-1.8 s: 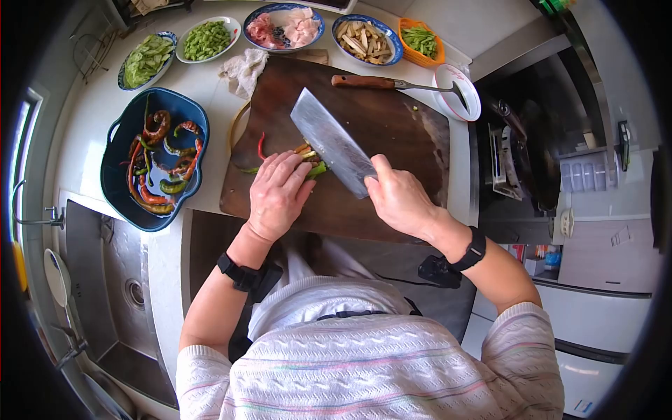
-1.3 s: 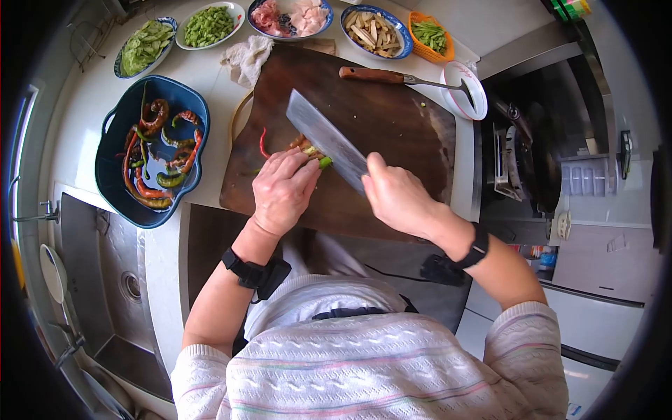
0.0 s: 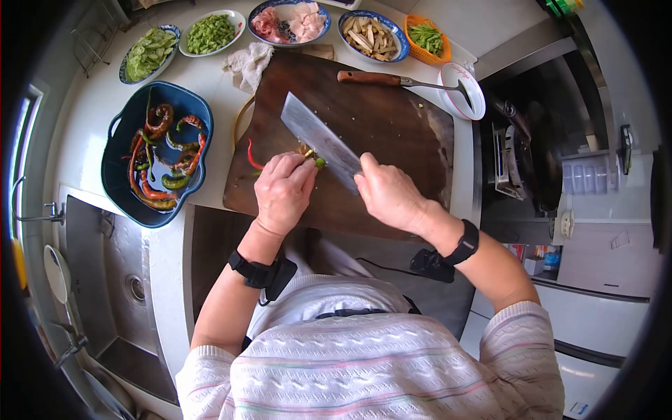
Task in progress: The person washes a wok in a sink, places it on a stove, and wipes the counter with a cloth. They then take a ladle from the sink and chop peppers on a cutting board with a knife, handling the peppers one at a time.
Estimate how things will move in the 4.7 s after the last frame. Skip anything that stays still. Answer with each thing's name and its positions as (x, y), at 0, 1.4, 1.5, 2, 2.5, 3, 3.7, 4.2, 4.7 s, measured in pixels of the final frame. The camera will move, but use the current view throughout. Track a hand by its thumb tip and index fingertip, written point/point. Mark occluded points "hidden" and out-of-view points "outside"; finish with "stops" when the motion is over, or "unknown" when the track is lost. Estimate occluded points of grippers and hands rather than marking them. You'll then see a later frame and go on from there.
steel cleaver: (321, 140) (317, 144) (318, 145) (312, 146) (305, 146) (304, 148) (303, 147) (324, 146) (324, 148)
bunch of green and red pepper strips: (306, 157) (298, 168) (298, 168) (295, 164) (293, 165) (289, 166) (286, 168) (308, 163) (308, 165)
left hand: (312, 170)/(313, 163) (306, 193)/(297, 167) (300, 191)/(294, 168) (298, 182)/(295, 175) (298, 180)/(295, 175) (298, 178)/(297, 174) (296, 180)/(295, 175) (319, 176)/(318, 169) (314, 179)/(315, 173)
right hand: (359, 176)/(369, 172) (354, 183)/(365, 179) (356, 183)/(366, 178) (354, 186)/(363, 181) (345, 183)/(354, 177) (346, 184)/(355, 177) (343, 184)/(353, 178) (360, 183)/(371, 179) (365, 183)/(376, 177)

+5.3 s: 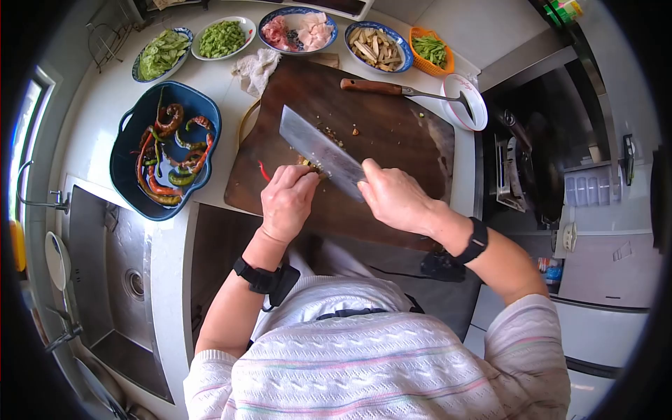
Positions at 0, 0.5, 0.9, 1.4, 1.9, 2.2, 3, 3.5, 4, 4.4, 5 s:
steel cleaver: (321, 150) (320, 155) (314, 154) (326, 147) (307, 155) (319, 146) (313, 156) (306, 155) (303, 159) (320, 152) (314, 159)
right hand: (361, 186)/(372, 181) (360, 190)/(369, 185) (352, 189)/(362, 184) (366, 182)/(380, 178) (353, 184)/(364, 176) (361, 182)/(372, 176) (354, 190)/(364, 185) (347, 189)/(359, 182) (345, 189)/(357, 183) (359, 187)/(371, 181) (356, 189)/(365, 183)

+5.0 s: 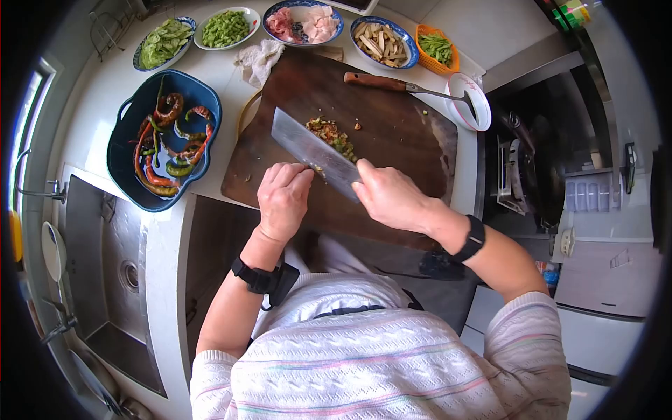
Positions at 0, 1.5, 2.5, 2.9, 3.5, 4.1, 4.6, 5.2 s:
steel cleaver: (315, 152) (301, 152) (309, 148) (307, 148) (303, 152) (299, 155) (298, 156) (305, 155)
bunch of green and red pepper strips: (312, 170) (302, 177) (306, 174) (305, 175) (297, 174) stops
left hand: (307, 180)/(311, 172) (299, 185)/(301, 179) (304, 182)/(306, 180) (304, 182)/(305, 180) (294, 187)/(298, 182) (294, 187)/(296, 183) (293, 187)/(297, 183) (293, 180)/(293, 177)
right hand: (357, 185)/(367, 179) (341, 185)/(352, 180) (347, 183)/(357, 178) (347, 184)/(357, 178) (344, 185)/(353, 180) (341, 188)/(350, 184) (338, 191)/(351, 186) (347, 188)/(358, 183)

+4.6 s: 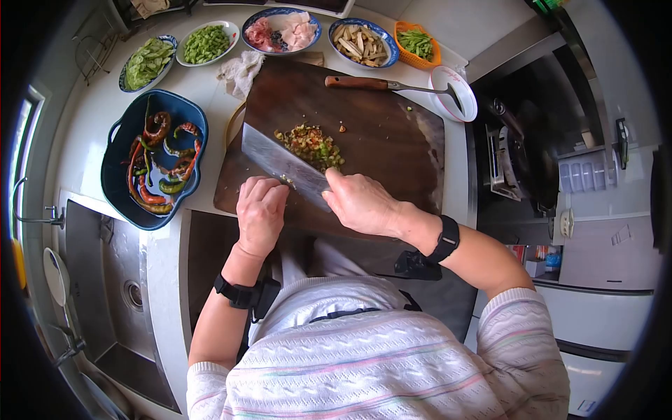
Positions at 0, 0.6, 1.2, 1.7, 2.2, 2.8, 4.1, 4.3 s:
steel cleaver: (285, 164) (292, 162) (293, 164) (285, 165) (283, 170) (281, 172) (335, 143) (281, 178)
red-orange pepper: (148, 196) (148, 196) (148, 196) (148, 196) (148, 196) (148, 196) (159, 201) (163, 201)
left hand: (283, 194)/(286, 190) (282, 188)/(282, 185) (279, 188)/(278, 185) (277, 190)/(277, 188) (274, 190)/(275, 189) (272, 192)/(274, 189) (151, 202)/(158, 196) (155, 199)/(159, 192)
right hand: (327, 195)/(340, 188) (335, 191)/(346, 185) (334, 193)/(346, 188) (330, 197)/(340, 192) (328, 199)/(338, 195) (323, 203)/(337, 198) (367, 186)/(373, 180) (330, 212)/(340, 206)

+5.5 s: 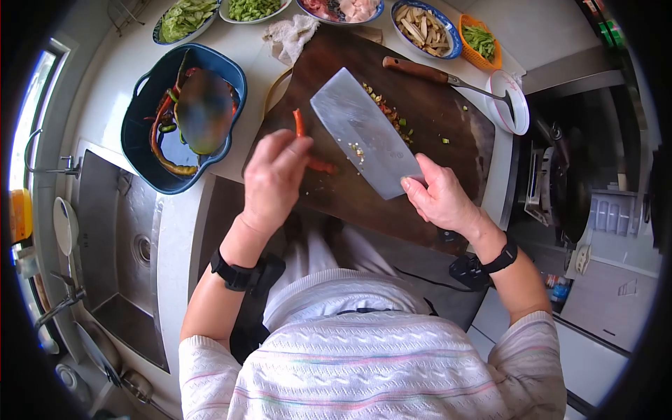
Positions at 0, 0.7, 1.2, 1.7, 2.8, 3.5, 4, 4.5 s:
steel cleaver: (364, 132) (343, 142) (328, 143) (380, 142) (376, 138) (337, 156) (333, 154) (339, 158)
red-orange pepper: (308, 152) (307, 154) (310, 161) (304, 117) stops
long yellow-and-red pepper: (156, 150) (156, 150) (156, 150) (174, 172) (274, 159) (278, 161) (273, 156) (274, 153)
left hand: (299, 155)/(303, 138) (310, 166)/(311, 159) (310, 170)/(312, 161) (171, 175)/(182, 166) (300, 193)/(316, 173) (302, 187)/(304, 177) (300, 187)/(302, 177) (298, 191)/(301, 176)
right hand: (403, 183)/(417, 180) (391, 175)/(406, 170) (372, 184)/(386, 178) (413, 187)/(423, 178) (416, 186)/(432, 183) (392, 179)/(403, 168) (387, 172)/(398, 161) (395, 180)/(408, 170)

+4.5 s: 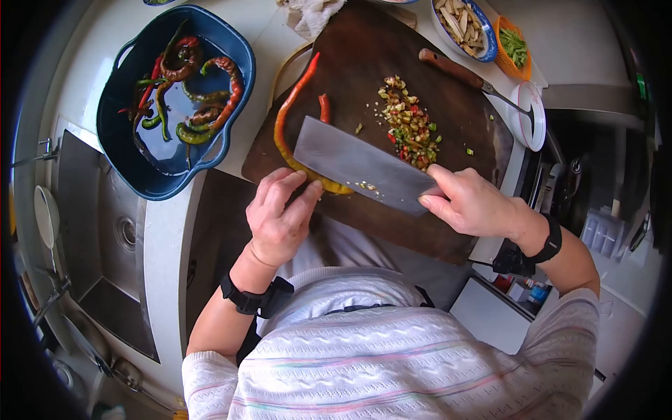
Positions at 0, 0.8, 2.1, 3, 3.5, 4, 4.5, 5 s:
steel cleaver: (363, 166) (356, 172) (322, 185) (371, 193) (367, 187) (357, 187) (382, 186) (428, 186)
long yellow-and-red pepper: (288, 157) (286, 158) (288, 149) (301, 181) (301, 182) (298, 181) (300, 177) (333, 174)
left hand: (310, 197)/(317, 184) (316, 192)/(322, 185) (264, 151)/(275, 147) (313, 207)/(319, 203) (313, 206)/(320, 200) (311, 206)/(317, 200) (312, 210)/(321, 203) (320, 205)/(338, 195)
right hand: (425, 202)/(439, 192) (413, 209)/(426, 199) (340, 249)/(350, 244) (419, 239)/(429, 230) (418, 227)/(432, 218) (407, 227)/(421, 219) (425, 238)/(440, 231) (445, 237)/(458, 237)

